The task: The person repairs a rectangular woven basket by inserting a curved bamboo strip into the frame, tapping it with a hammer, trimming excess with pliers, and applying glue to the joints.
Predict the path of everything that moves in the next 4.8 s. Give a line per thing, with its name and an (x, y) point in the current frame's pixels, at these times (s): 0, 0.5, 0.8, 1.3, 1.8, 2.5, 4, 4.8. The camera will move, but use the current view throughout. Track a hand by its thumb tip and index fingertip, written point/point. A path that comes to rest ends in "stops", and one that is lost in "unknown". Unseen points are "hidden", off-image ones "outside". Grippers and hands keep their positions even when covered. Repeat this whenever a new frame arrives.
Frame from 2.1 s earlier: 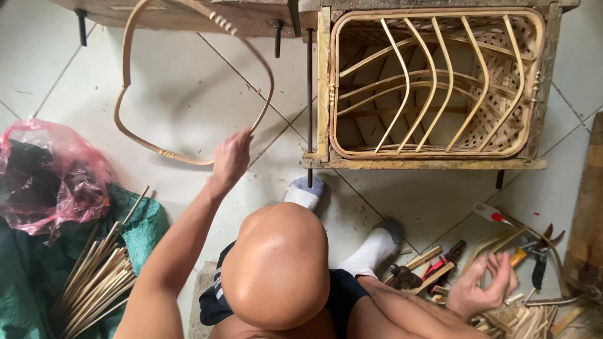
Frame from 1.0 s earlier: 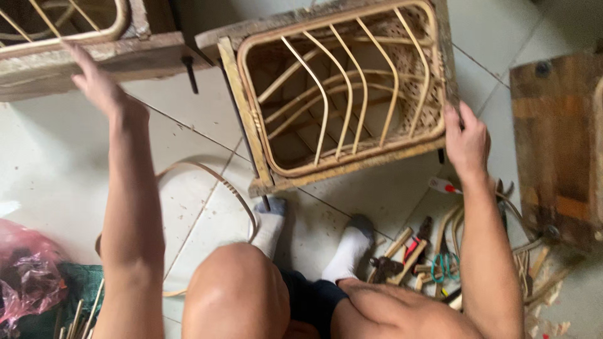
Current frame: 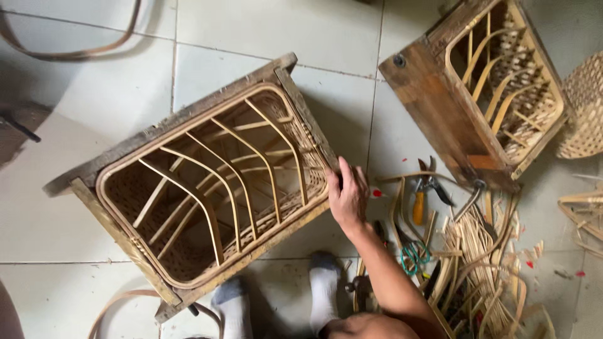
woven basket in grey-yellow wooden mold: (212, 186) (215, 185) (216, 175) (209, 166) (194, 163) (178, 185) outside (53, 266)
woven basket in orange-brown wooden mold: (490, 85) (490, 85) (490, 85) (490, 85) (490, 85) (490, 85) (490, 85) (475, 82)
basket in pinkish-brown wooden mold: (14, 132) (26, 135) (35, 135) hidden hidden hidden (19, 88) (19, 88)
left hand: (71, 104)/(56, 122) (90, 103)/(74, 114) (59, 113)/(45, 122) unknown
right hand: (330, 170)/(341, 157) (325, 173)/(335, 158) (327, 170)/(339, 155) (324, 161)/(334, 148) (312, 147)/(320, 136) (291, 193)/(303, 185) (116, 270)/(121, 228) (423, 36)/(450, 37)

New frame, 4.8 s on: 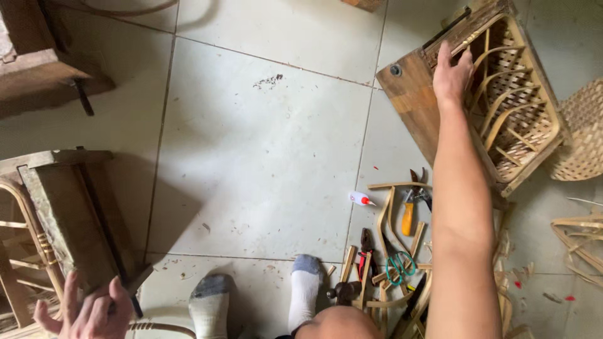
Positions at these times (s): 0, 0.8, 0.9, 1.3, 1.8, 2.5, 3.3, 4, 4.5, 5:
woven basket in orange-brown wooden mold: (490, 99) (493, 103) (487, 105) (490, 120) (441, 151) (329, 167) (297, 187) (286, 203) (278, 223) (265, 219)
dark-headed hammer: (345, 293) (345, 293) (345, 293) (345, 293) (345, 293) hidden hidden (352, 264) (354, 271) (345, 268)
left hand: (115, 286)/(113, 304) (125, 272)/(115, 291) (123, 270)/(114, 291) (121, 271)/(113, 292) (125, 280)/(106, 282) (248, 206)/(244, 171) (272, 264)/(253, 244) (232, 260)/(263, 246) (220, 237)/(198, 212) (212, 233)/(199, 201)
right hand: (443, 40)/(471, 45) (417, 56)/(426, 66) (410, 62)/(421, 72) (386, 100)/(394, 109) (326, 158)/(337, 166) (280, 241)/(289, 220) (323, 260)/(349, 228) (337, 278)/(337, 274) (374, 290)/(373, 281) (355, 279)/(353, 267)

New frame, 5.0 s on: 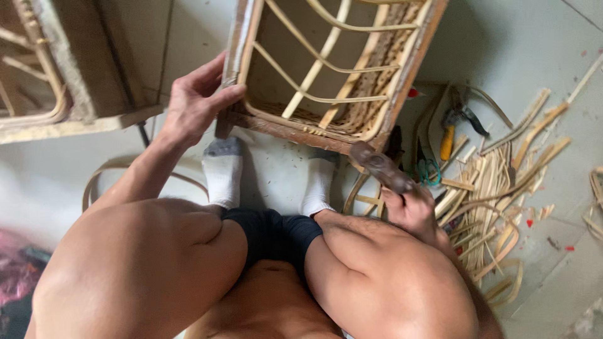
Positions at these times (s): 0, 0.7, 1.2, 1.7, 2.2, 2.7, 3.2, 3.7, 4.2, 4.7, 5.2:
woven basket in orange-brown wooden mold: (330, 57) (340, 32) (347, 13) outside (340, 10) (340, 16) outside (354, 11) stops
dark-headed hammer: (382, 168) (255, 125) (242, 45) outside outside outside outside outside outside (469, 38) (488, 41)
left hand: (239, 92)/(228, 51) (202, 73)/(231, 65) (212, 87)/(234, 65) (246, 33)/(236, 4) (247, 29)/(238, 8) (246, 27)/(240, 6) (260, 90)/(247, 49) (271, 128)/(275, 94) (278, 127)/(285, 92) (270, 127)/(301, 108) (279, 127)/(291, 96)
right hand: (384, 185)/(386, 172) (277, 143)/(268, 111) (261, 70)/(255, 43) outside outside outside outside outside outside outside outside

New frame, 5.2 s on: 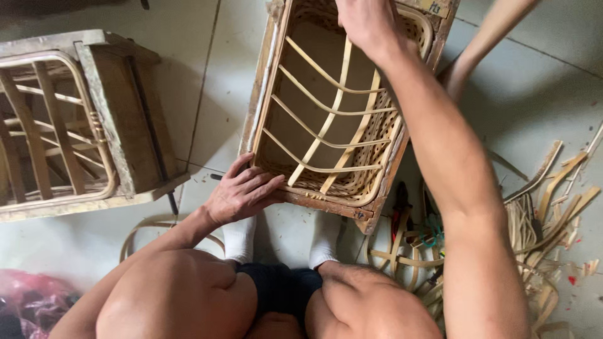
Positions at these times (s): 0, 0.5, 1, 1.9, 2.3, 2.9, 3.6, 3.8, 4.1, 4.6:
woven basket in orange-brown wooden mold: (337, 104) (335, 108) (334, 115) (327, 126) (324, 135) (330, 131) (338, 119) (344, 120) (315, 134) (329, 136)
dark-headed hammer: (447, 130) (466, 130) (437, 71) (431, 94) (395, 201) (311, 207) (252, 129) (243, 164) (380, 191) (366, 209)
left hand: (277, 199)/(283, 177) (277, 200)/(281, 178) (273, 203)/(285, 180) (267, 198)/(293, 190) (271, 204)/(293, 188) (237, 159)/(243, 139) (215, 155)/(242, 141) (216, 154)/(242, 139) (237, 180)/(238, 154) (284, 214)/(290, 187)
right hand: outside/(341, 6) (462, 12)/(445, 31) (437, 95)/(432, 84) (436, 119)/(424, 120) (400, 228)/(401, 217) (326, 225)/(326, 202) (272, 157)/(269, 134) (266, 176)/(254, 155) (380, 221)/(374, 220) (379, 225)/(376, 218)

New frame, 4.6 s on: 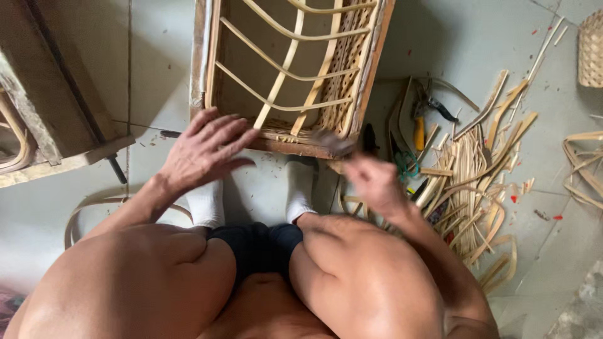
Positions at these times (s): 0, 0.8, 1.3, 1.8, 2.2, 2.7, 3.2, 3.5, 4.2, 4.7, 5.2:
woven basket in orange-brown wooden mold: (290, 61) (299, 33) (303, 25) (292, 21) (289, 20) (303, 11) (301, 49) (293, 48) (297, 51) (300, 50) (304, 41)
dark-headed hammer: (335, 146) outside outside (404, 42) (395, 56) (383, 73) (372, 185) (336, 158) (337, 169) stops
red-handled pliers: (369, 141) (369, 141) (369, 141) (369, 141) (369, 141) (369, 141) (369, 141) (369, 141) (369, 141) (381, 158) (404, 132)
left hand: (248, 159)/(252, 125) (214, 38)/(199, 9) (221, 28)/outside (212, 28)/outside (206, 25)/outside (210, 53)/(208, 49) (267, 142)/(251, 118) (259, 141)/(242, 118) (262, 140)/(247, 116) (265, 145)/(255, 116) (257, 128)/(248, 96)
right hand: (350, 161)/(346, 154) outside outside outside outside (371, 109)/(367, 98) (367, 204)/(380, 189) (331, 179)/(340, 170) (359, 176)/(362, 171) (363, 171)/(388, 161) (390, 153)/(385, 147)

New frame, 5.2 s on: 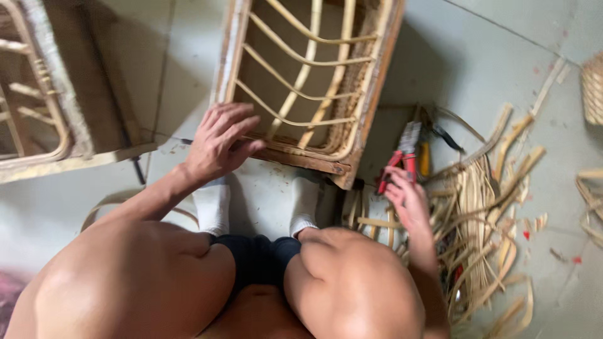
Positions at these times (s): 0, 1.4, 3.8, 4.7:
woven basket in orange-brown wooden mold: (303, 71) (292, 58) (312, 57) (297, 68)
red-handled pliers: (403, 155) outside (425, 130) outside
left hand: (260, 145)/(253, 116) (223, 20)/outside outside (172, 118)/(167, 123)
right hand: (395, 177)/(390, 171) (300, 16)/(293, 9) (402, 151)/(414, 150) (438, 23)/(441, 4)

